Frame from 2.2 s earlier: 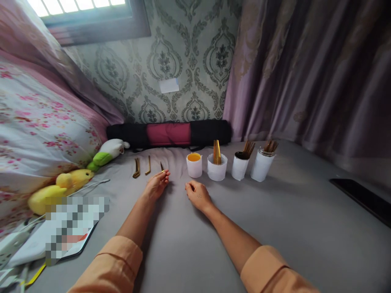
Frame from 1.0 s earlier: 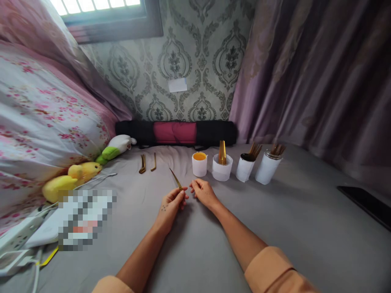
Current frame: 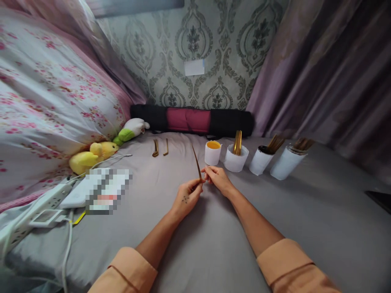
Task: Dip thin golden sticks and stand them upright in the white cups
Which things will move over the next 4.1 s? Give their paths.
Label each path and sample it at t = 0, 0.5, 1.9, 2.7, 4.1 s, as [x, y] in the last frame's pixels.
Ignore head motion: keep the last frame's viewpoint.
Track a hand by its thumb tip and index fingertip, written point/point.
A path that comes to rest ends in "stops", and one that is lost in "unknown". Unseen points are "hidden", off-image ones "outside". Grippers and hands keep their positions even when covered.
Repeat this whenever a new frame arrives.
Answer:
thin golden stick: [197, 164] [202, 165] [204, 167] [207, 161] [210, 165]
right hand: [205, 166]/[201, 172] [205, 163]/[202, 171] [203, 167]/[200, 170] [204, 166]/[201, 168] [222, 139]/[221, 145]

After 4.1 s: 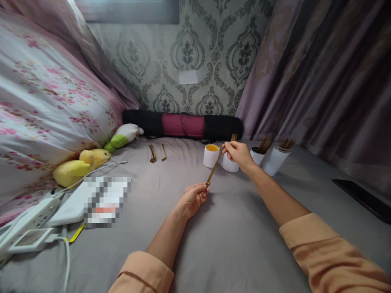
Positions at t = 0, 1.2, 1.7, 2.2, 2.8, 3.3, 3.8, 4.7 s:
thin golden stick: [214, 166] [234, 155] [250, 144] [253, 139] [244, 142] [239, 145] [236, 146] [235, 147]
left hand: [208, 187]/[210, 184] [202, 182]/[205, 181] stops
right hand: [224, 142]/[222, 147] [246, 134]/[246, 140] [270, 126]/[267, 130] [275, 121]/[268, 126] [250, 125]/[248, 129] [241, 133]/[239, 136] [238, 136]/[236, 139] [235, 141]/[235, 142]

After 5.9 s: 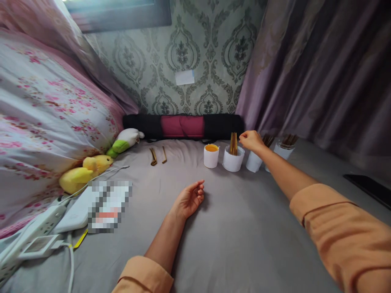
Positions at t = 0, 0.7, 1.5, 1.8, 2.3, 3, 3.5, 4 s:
left hand: [200, 184]/[203, 181] [200, 184]/[202, 182] [200, 183]/[201, 181] [193, 174]/[193, 174] [178, 160]/[176, 161] [164, 160]/[164, 159] stops
right hand: [242, 138]/[239, 140] [241, 142]/[239, 145] [211, 169]/[210, 178] [212, 171]/[210, 179] stops

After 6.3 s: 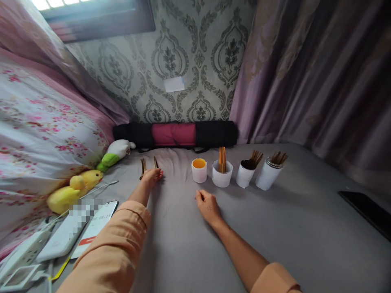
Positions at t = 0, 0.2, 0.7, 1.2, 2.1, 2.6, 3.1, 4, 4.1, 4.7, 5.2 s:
thin golden stick: [157, 164] [159, 167] [165, 176] [172, 184] [177, 180] [190, 180] [198, 183] [200, 184] [200, 185] [201, 184] [202, 190]
left hand: [161, 170]/[161, 170] [163, 173]/[164, 171] [171, 182]/[172, 180] [182, 193]/[185, 189] [186, 201]/[191, 195] [191, 206]/[197, 201] [194, 210]/[198, 209] [195, 209]/[200, 208] [195, 209]/[200, 206] stops
right hand: [198, 191]/[197, 201] [197, 191]/[196, 200] [197, 191]/[196, 200] [197, 191]/[195, 199] [197, 189]/[196, 194] [199, 188]/[196, 189] [199, 186]/[195, 189] [199, 187]/[198, 189] stops

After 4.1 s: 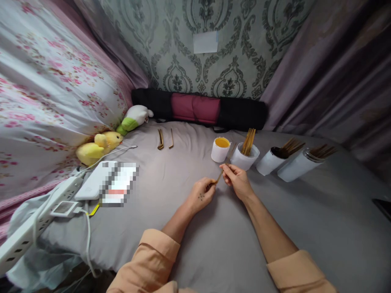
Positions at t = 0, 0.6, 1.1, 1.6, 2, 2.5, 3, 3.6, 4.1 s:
thin golden stick: [224, 164] [226, 164] [226, 169] [229, 169] [232, 172] [238, 174] [239, 173] [265, 158] [287, 138]
left hand: [215, 186]/[220, 185] [219, 186]/[221, 183] [218, 186]/[221, 182] [220, 189]/[222, 186] [221, 192]/[223, 188] [221, 193]/[224, 190] [220, 191]/[222, 189] [211, 181]/[214, 180] [211, 180]/[214, 179]
right hand: [225, 166]/[220, 168] [227, 166]/[222, 167] [228, 166]/[222, 167] [229, 167]/[225, 168] [240, 160]/[234, 163] [258, 155]/[252, 157] [262, 156]/[255, 160] [304, 136]/[295, 142] [336, 117]/[323, 123]

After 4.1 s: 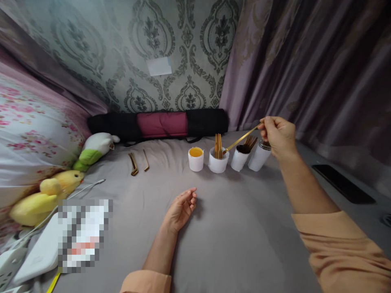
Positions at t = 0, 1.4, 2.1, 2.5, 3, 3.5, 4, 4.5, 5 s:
thin golden stick: [242, 138] [217, 146] [216, 147] [216, 147] [216, 147] [217, 147] hidden hidden hidden
right hand: [266, 116]/[260, 121] [218, 134]/[216, 138] [218, 135]/[215, 138] [217, 136]/[214, 138] [217, 135]/[215, 136] [220, 136]/[216, 137] [220, 135]/[219, 140] [226, 141]/[223, 148] [220, 157]/[219, 165]

